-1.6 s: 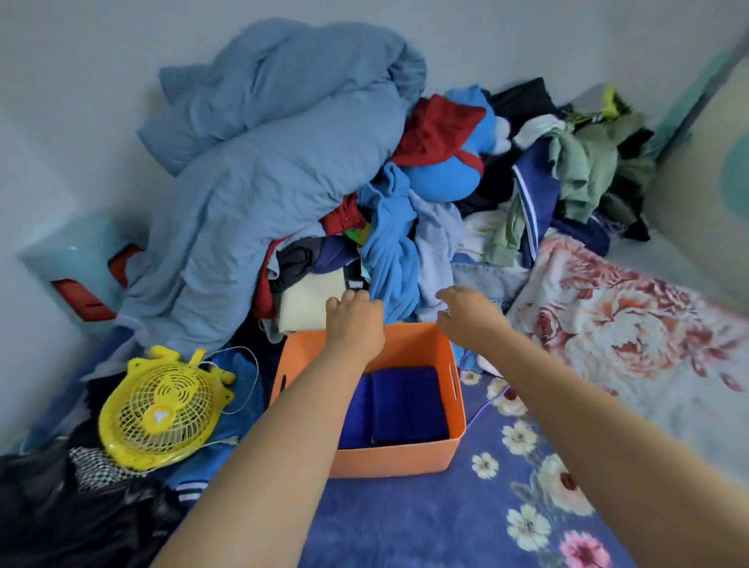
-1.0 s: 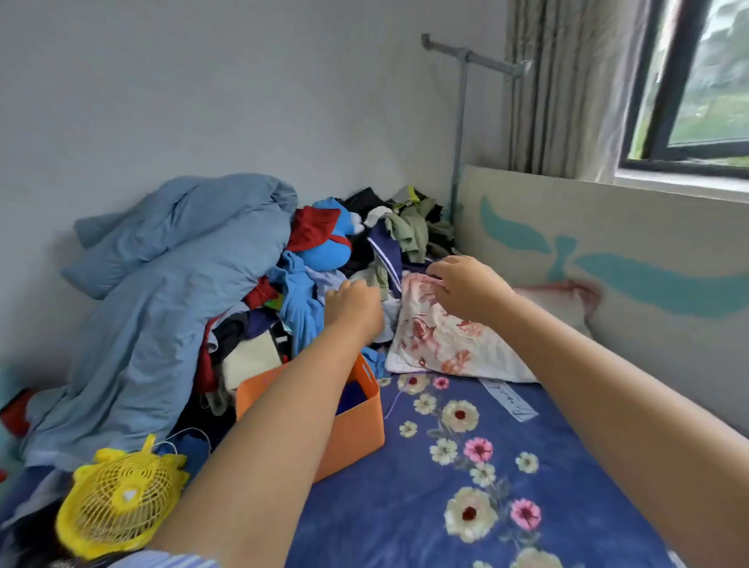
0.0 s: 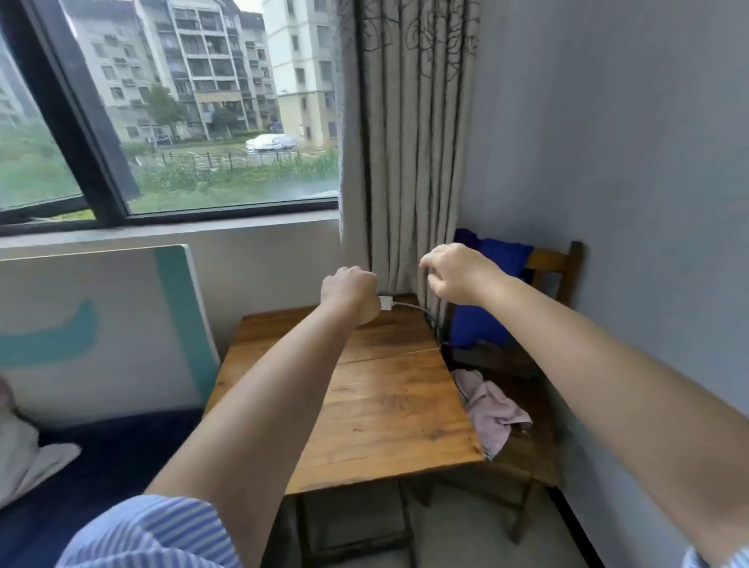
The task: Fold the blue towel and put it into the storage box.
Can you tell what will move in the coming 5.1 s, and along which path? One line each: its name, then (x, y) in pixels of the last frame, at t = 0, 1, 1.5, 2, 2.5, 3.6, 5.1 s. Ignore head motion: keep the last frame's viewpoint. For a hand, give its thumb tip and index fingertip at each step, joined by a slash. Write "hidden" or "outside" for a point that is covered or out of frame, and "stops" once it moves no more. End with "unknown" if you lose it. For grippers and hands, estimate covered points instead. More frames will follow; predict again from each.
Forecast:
blue towel: (482, 307) (482, 307) (488, 321) (481, 319) (481, 306) (349, 402) (363, 460)
left hand: (366, 291)/(365, 291) (468, 241)/(468, 249) (488, 243)/(480, 248) (489, 243)/(484, 248) (477, 246)/(475, 252) (300, 311)/(298, 322) (288, 370)/(292, 366)
right hand: (432, 271)/(421, 263) (545, 230)/(542, 235) (525, 254)/(524, 246) (532, 257)/(528, 251) (537, 245)/(529, 241) (386, 308)/(381, 306) (356, 373)/(356, 380)

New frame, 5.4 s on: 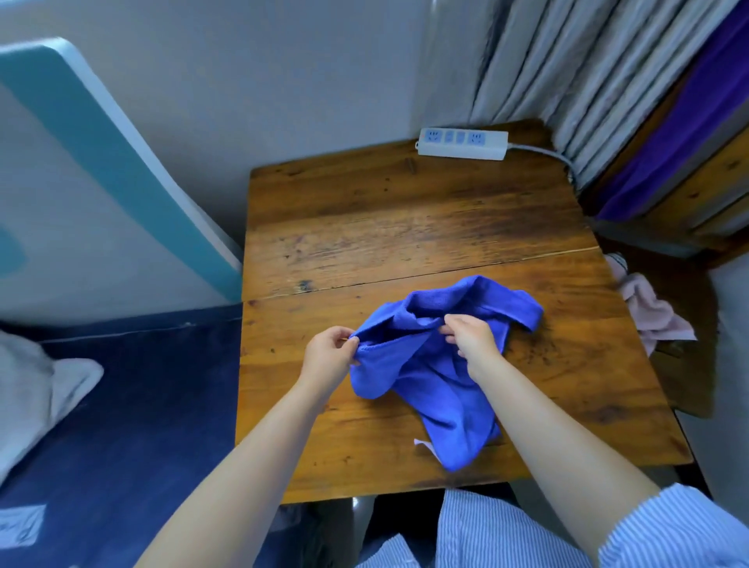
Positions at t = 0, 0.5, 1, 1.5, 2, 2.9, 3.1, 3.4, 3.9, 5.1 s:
blue towel: (438, 361) (416, 363) (434, 355) (436, 354) (443, 337) (435, 232) (429, 220) (407, 123) (395, 206) (418, 352)
left hand: (350, 338)/(361, 340) (303, 321)/(314, 327) (332, 378)/(336, 390) (352, 371)/(350, 371) (315, 300)/(325, 307) (284, 204)/(285, 215) (286, 180)/(296, 172) (265, 21)/(263, 12) (282, 180)/(298, 186) (338, 309)/(346, 310)
right hand: (445, 316)/(439, 321) (441, 313)/(436, 312) (509, 388)/(512, 390) (492, 356)/(491, 365) (524, 268)/(524, 262) (578, 129)/(575, 144) (546, 115)/(530, 124) outside (501, 163)/(495, 167) (484, 291)/(481, 294)

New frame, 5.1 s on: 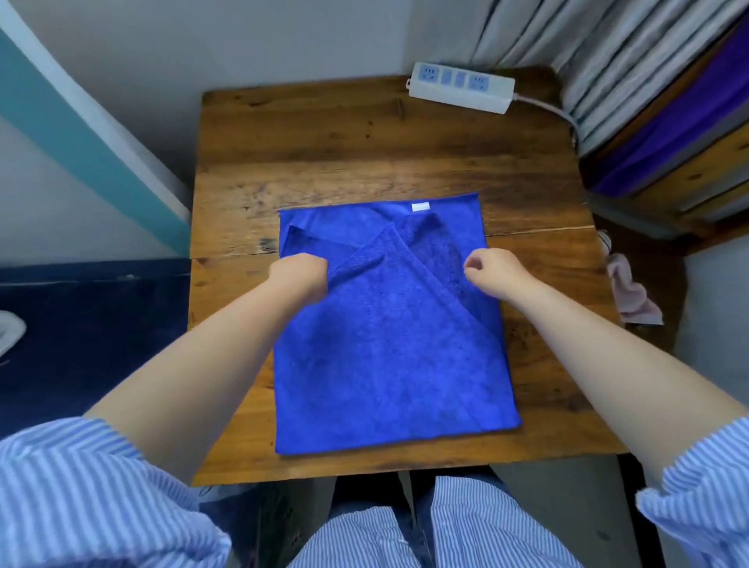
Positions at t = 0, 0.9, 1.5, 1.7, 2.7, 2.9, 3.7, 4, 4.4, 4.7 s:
blue towel: (392, 328) (391, 312) (390, 304) (391, 307) (394, 320) (394, 319) (382, 151) (361, 134) (359, 238) (315, 115)
left hand: (305, 276)/(315, 277) (281, 210)/(282, 221) (290, 203)/(285, 209) (307, 209)/(302, 215) (284, 202)/(282, 211) (271, 206)/(273, 201) outside (56, 33)/(46, 44) outside outside
right hand: (470, 266)/(466, 269) (481, 236)/(493, 221) (480, 190)/(472, 197) (469, 201)/(466, 207) (512, 207)/(514, 207) (522, 203)/(521, 204) outside outside outside outside

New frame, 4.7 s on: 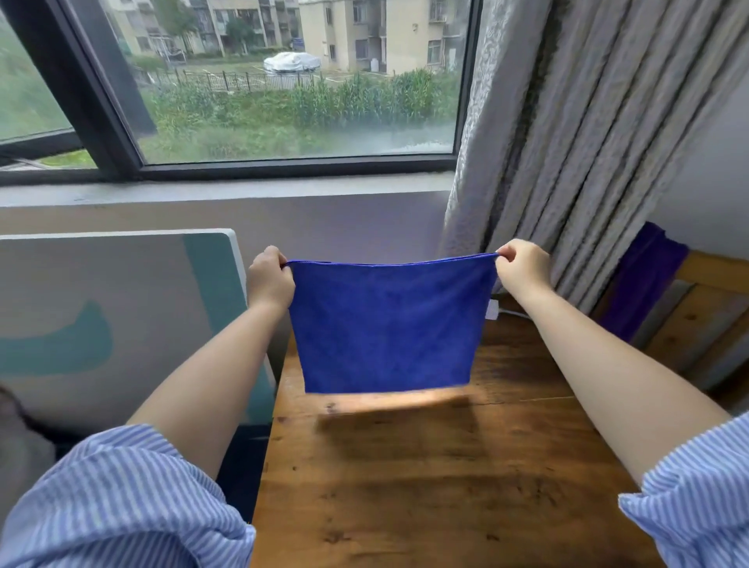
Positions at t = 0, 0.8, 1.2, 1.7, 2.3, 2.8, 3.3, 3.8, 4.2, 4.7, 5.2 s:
blue towel: (390, 326) (400, 433) (402, 449) (404, 458) (404, 458) (404, 458) (404, 459) (407, 472) (409, 488) (408, 496) (408, 498)
left hand: (277, 265)/(279, 266) (315, 520)/(314, 518) (318, 558)/(320, 546) (347, 426)/(344, 427) (362, 395)/(355, 377) (341, 385)/(335, 370) (319, 381)/(320, 380) (295, 455)/(298, 450) (280, 557)/(292, 538) (301, 562)/(301, 552) outside
right hand: (506, 258)/(499, 256) (512, 506)/(505, 502) (505, 539)/(495, 523) (432, 421)/(429, 422) (408, 385)/(404, 367) (444, 364)/(446, 349) (452, 362)/(447, 362) (503, 421)/(492, 420) (542, 518)/(522, 509) (538, 543)/(522, 539) (518, 533)/(519, 529)

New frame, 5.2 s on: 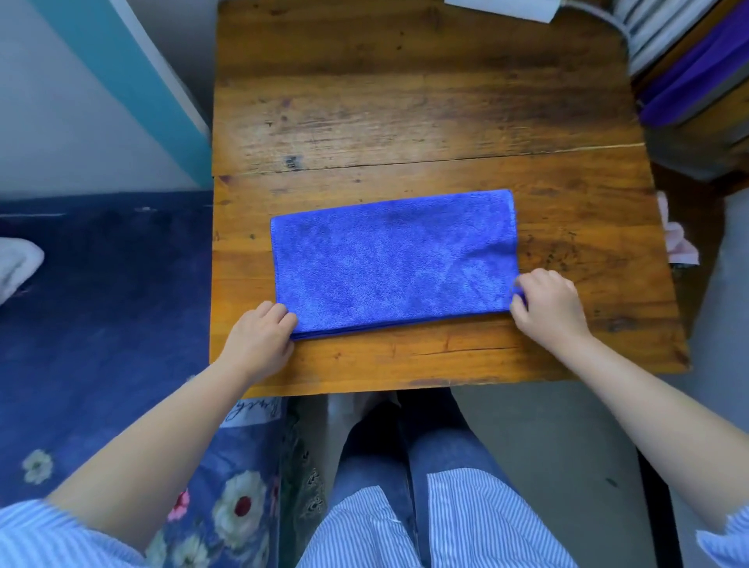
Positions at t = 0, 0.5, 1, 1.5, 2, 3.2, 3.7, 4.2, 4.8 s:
blue towel: (396, 263) (397, 262) (395, 268) (400, 272) (400, 272) (442, 280) (433, 248) (446, 246) (411, 277)
left hand: (267, 364)/(275, 347) (279, 358)/(296, 346) (311, 365)/(305, 354) (341, 259)/(326, 227) (341, 264)/(324, 232) (488, 217)/(493, 189) (491, 152)/(508, 153) (450, 152)/(452, 147) (310, 263)/(319, 259)
right hand: (521, 296)/(522, 293) (525, 286)/(525, 284) (504, 292)/(511, 263) (374, 252)/(370, 218) (493, 221)/(508, 191) (507, 304)/(514, 295) (548, 245)/(541, 232) (557, 226)/(556, 224) (445, 341)/(434, 345)

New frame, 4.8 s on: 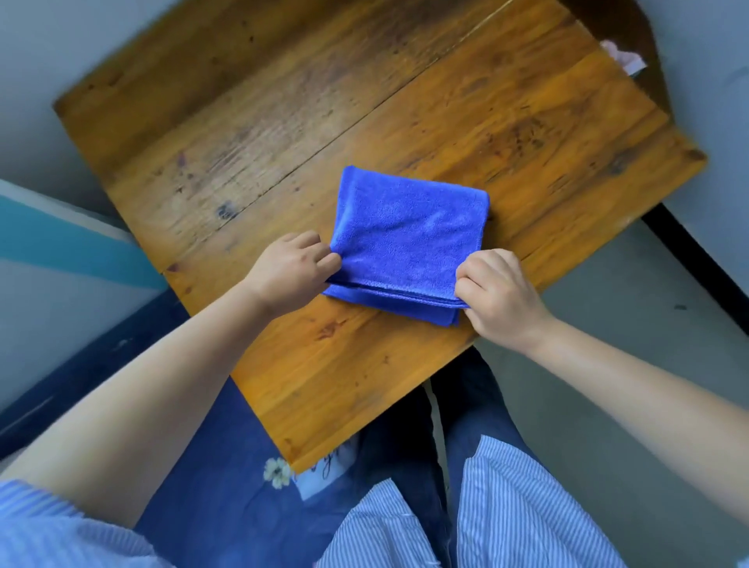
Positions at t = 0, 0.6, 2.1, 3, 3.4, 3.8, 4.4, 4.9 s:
blue towel: (406, 244) (402, 249) (412, 248) outside outside outside outside outside
left hand: (303, 293)/(308, 283) (297, 301)/(309, 293) (341, 279)/(326, 284) outside outside unknown
right hand: (476, 282)/(468, 293) (469, 318)/(449, 320) (358, 194)/(350, 187) outside outside unknown

